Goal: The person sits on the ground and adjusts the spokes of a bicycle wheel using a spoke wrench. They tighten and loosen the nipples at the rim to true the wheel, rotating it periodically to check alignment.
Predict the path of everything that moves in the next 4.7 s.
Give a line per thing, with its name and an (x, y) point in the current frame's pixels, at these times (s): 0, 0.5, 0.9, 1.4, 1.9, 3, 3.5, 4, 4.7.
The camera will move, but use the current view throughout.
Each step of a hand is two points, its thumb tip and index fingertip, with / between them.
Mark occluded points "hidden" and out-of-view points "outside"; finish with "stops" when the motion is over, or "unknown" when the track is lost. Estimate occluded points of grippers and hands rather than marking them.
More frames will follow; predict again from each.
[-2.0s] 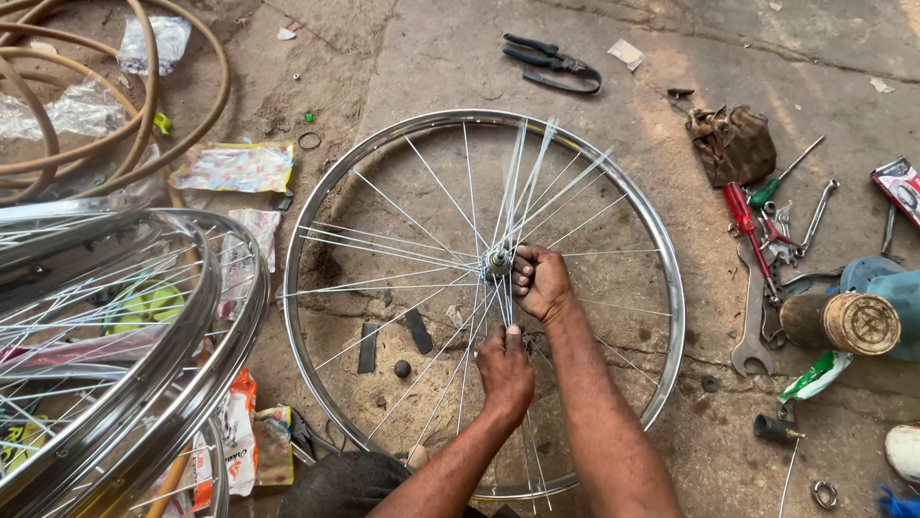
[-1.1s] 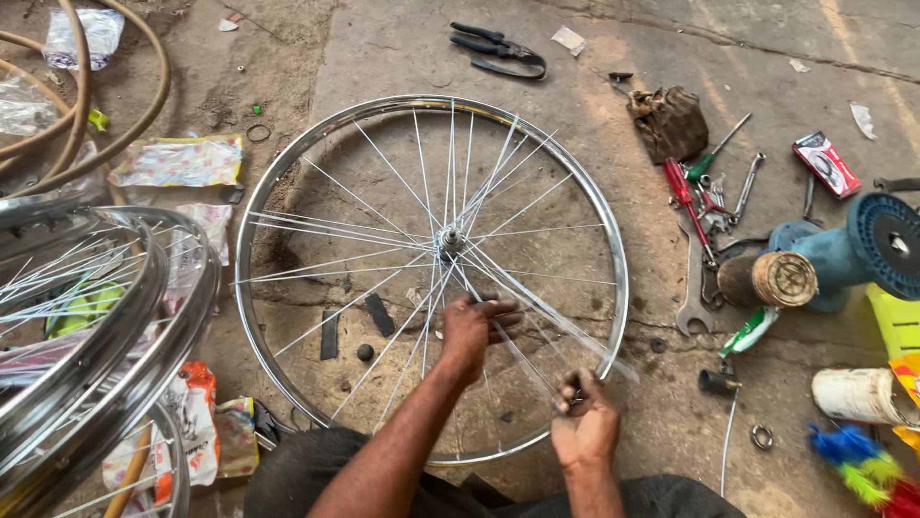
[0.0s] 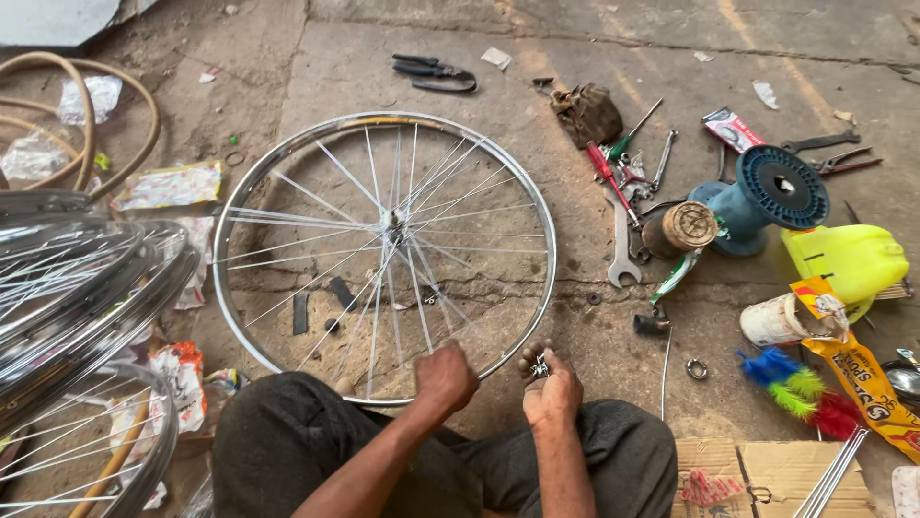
handful of small metal spoke nipples: (539, 367) (521, 378) hidden hidden hidden hidden hidden hidden hidden
left hand: (458, 368)/(449, 349) (455, 362)/(458, 356) (467, 358)/(456, 351) (471, 349)/(462, 348) (468, 349)/(461, 339) (461, 344)/(457, 337) (474, 354)/(464, 361) (471, 355)/(469, 362) (477, 354)/(474, 360)
right hand: (549, 349)/(546, 342) (530, 361)/(529, 354) (481, 389)/(478, 382) (473, 380)/(482, 377) (475, 379)/(483, 375) (475, 375)/(477, 370) stops

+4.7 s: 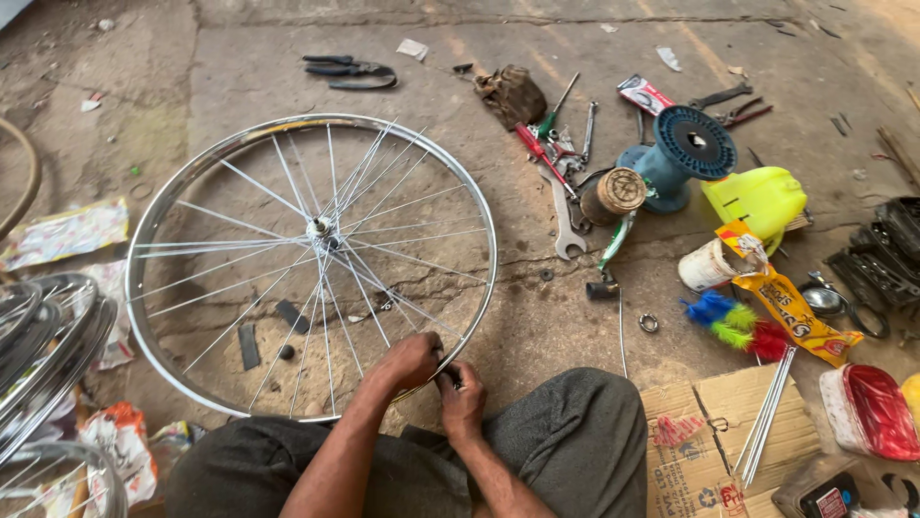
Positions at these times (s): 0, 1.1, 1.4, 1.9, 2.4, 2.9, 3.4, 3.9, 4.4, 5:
handful of small metal spoke nipples: hidden hidden hidden hidden (459, 379) (456, 378) (454, 376) (485, 370) hidden hidden
left hand: (435, 355)/(433, 361) (436, 354)/(428, 365) (436, 358)/(428, 367) (431, 357)/(429, 364) (435, 356)/(431, 366) (441, 348)/(429, 361) (436, 351)/(427, 366) (445, 359)/(428, 375) (383, 401)/(380, 400) (373, 366)/(372, 370)
right hand: (441, 373)/(442, 366) (439, 375)/(439, 369) (439, 375)/(440, 367) (439, 373)/(440, 365) (440, 376)/(441, 367) (440, 374)/(442, 365) (438, 373)/(439, 365) (485, 358)/(482, 351) (488, 358)/(495, 354) (441, 373)/(443, 366)

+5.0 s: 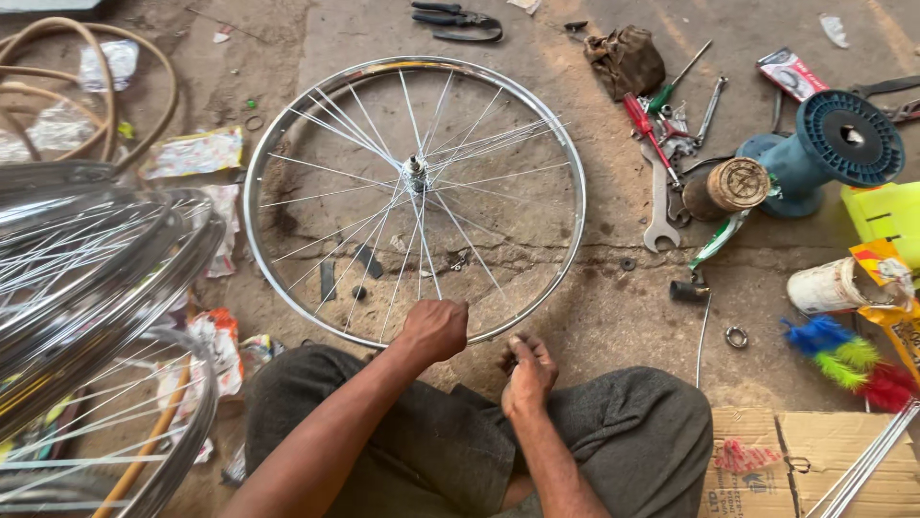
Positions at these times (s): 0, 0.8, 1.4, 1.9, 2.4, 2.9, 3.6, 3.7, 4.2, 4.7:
left hand: (450, 321)/(448, 324) (473, 321)/(474, 329) (483, 317)/(477, 329) (480, 320)/(476, 326) (480, 318)/(480, 323) (491, 317)/(479, 328) (490, 320)/(485, 330) (490, 317)/(481, 328) (491, 314)/(477, 328) (478, 319)/(474, 326)
right hand: (514, 341)/(517, 335) (489, 339)/(497, 333) (485, 334)/(493, 334) (490, 336)/(497, 335) (492, 337)/(498, 333) (493, 333)/(498, 331) (491, 334)/(498, 331) (491, 334)/(498, 331) (488, 333)/(494, 332) (485, 337)/(487, 335)

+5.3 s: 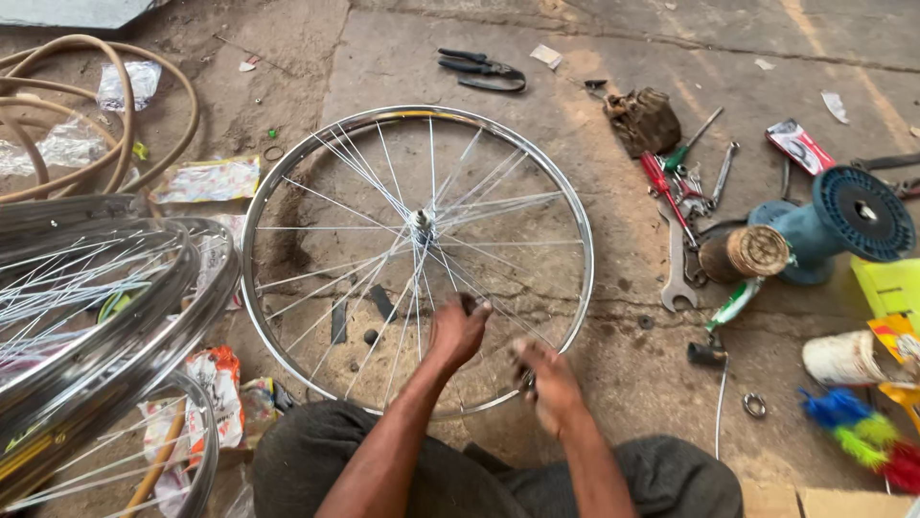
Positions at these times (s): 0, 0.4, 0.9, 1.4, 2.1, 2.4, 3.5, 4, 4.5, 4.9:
handful of small metal spoke nipples: hidden hidden hidden (574, 402) (550, 416) (540, 421) hidden hidden hidden hidden
left hand: (487, 310)/(467, 303) (461, 269)/(452, 264) (462, 270)/(461, 271) (487, 337)/(480, 327) (507, 383)/(506, 378) (496, 366)/(494, 362) (507, 362)/(499, 360) stops
right hand: (516, 345)/(516, 358) (464, 231)/(459, 238) (522, 246)/(522, 253) (583, 392)/(579, 385) (553, 393)/(550, 386) (545, 393)/(538, 387) (510, 392)/(518, 386) stops

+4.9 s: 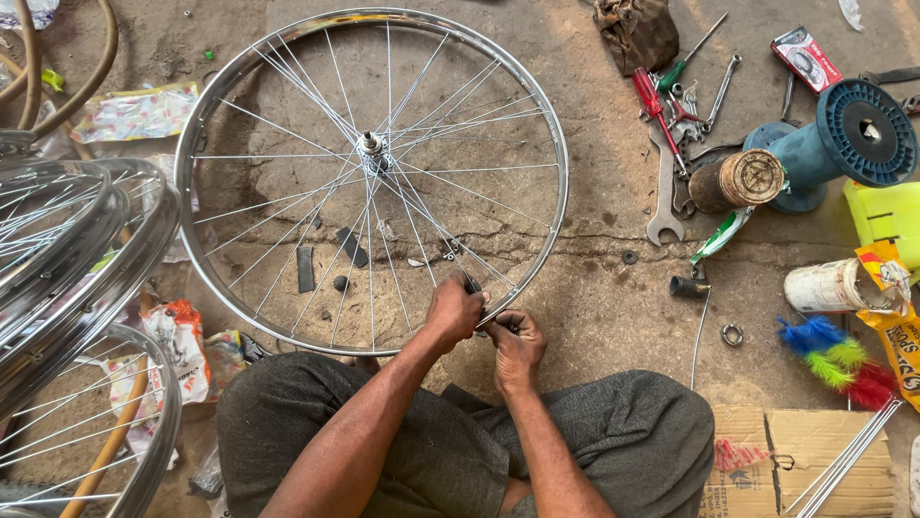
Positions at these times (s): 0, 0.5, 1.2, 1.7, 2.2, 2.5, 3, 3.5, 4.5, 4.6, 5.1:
chrome spoked bicycle wheel: (372, 174) (373, 174) (371, 175) (377, 187) (394, 186) (397, 184) (400, 185) (399, 186) (386, 181) (388, 180) (366, 184)
left hand: (484, 295)/(477, 296) (485, 295)/(476, 297) (483, 294)/(476, 303) (488, 310)/(479, 310) (502, 311)/(490, 318) (506, 310)/(494, 322) (502, 306)/(489, 320) (502, 309)/(492, 321) (451, 274)/(459, 276) (452, 268)/(457, 280) (483, 287)/(480, 301)
right hand: (489, 321)/(498, 316) (491, 318)/(497, 313) (488, 319)/(491, 315) (494, 330)/(500, 321) (498, 328)/(505, 322) (504, 323)/(509, 321) (503, 328)/(509, 320) (501, 329)/(508, 322) (466, 338)/(470, 332) (465, 338)/(469, 332) (441, 354)/(441, 356)

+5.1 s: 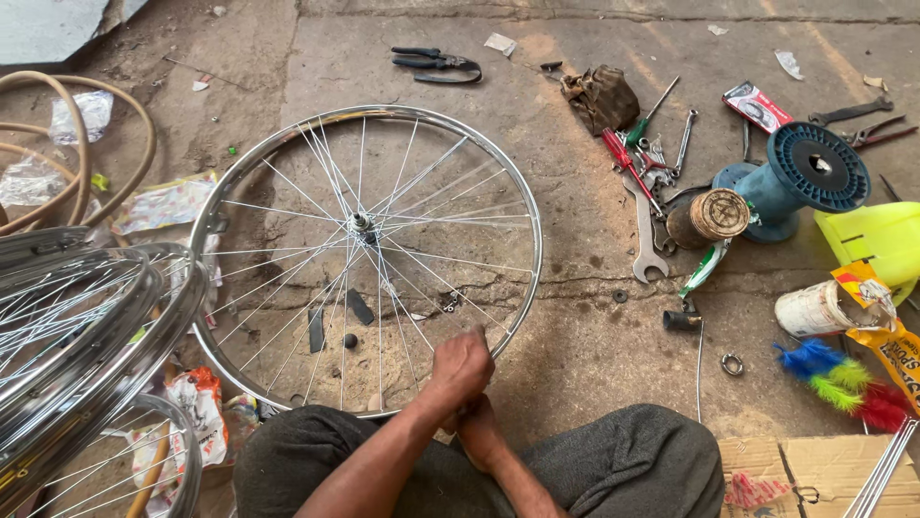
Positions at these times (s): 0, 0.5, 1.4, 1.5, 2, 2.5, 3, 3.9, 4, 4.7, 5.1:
chrome spoked bicycle wheel: (365, 253) (390, 257) (401, 236) (398, 239) (396, 236) (395, 236) (395, 237) (401, 239) stops
left hand: (479, 339)/(478, 353) (470, 378)/(470, 389) (491, 353)/(486, 370) (492, 355)/(486, 371) (493, 362)/(491, 374) stops
right hand: (443, 408)/(443, 410) (555, 374)/(558, 364) (518, 386)/(523, 378) (515, 390)/(518, 380) (498, 384)/(506, 379) (492, 382)/(499, 380) (492, 384)/(501, 382) (495, 378)/(501, 377) stops

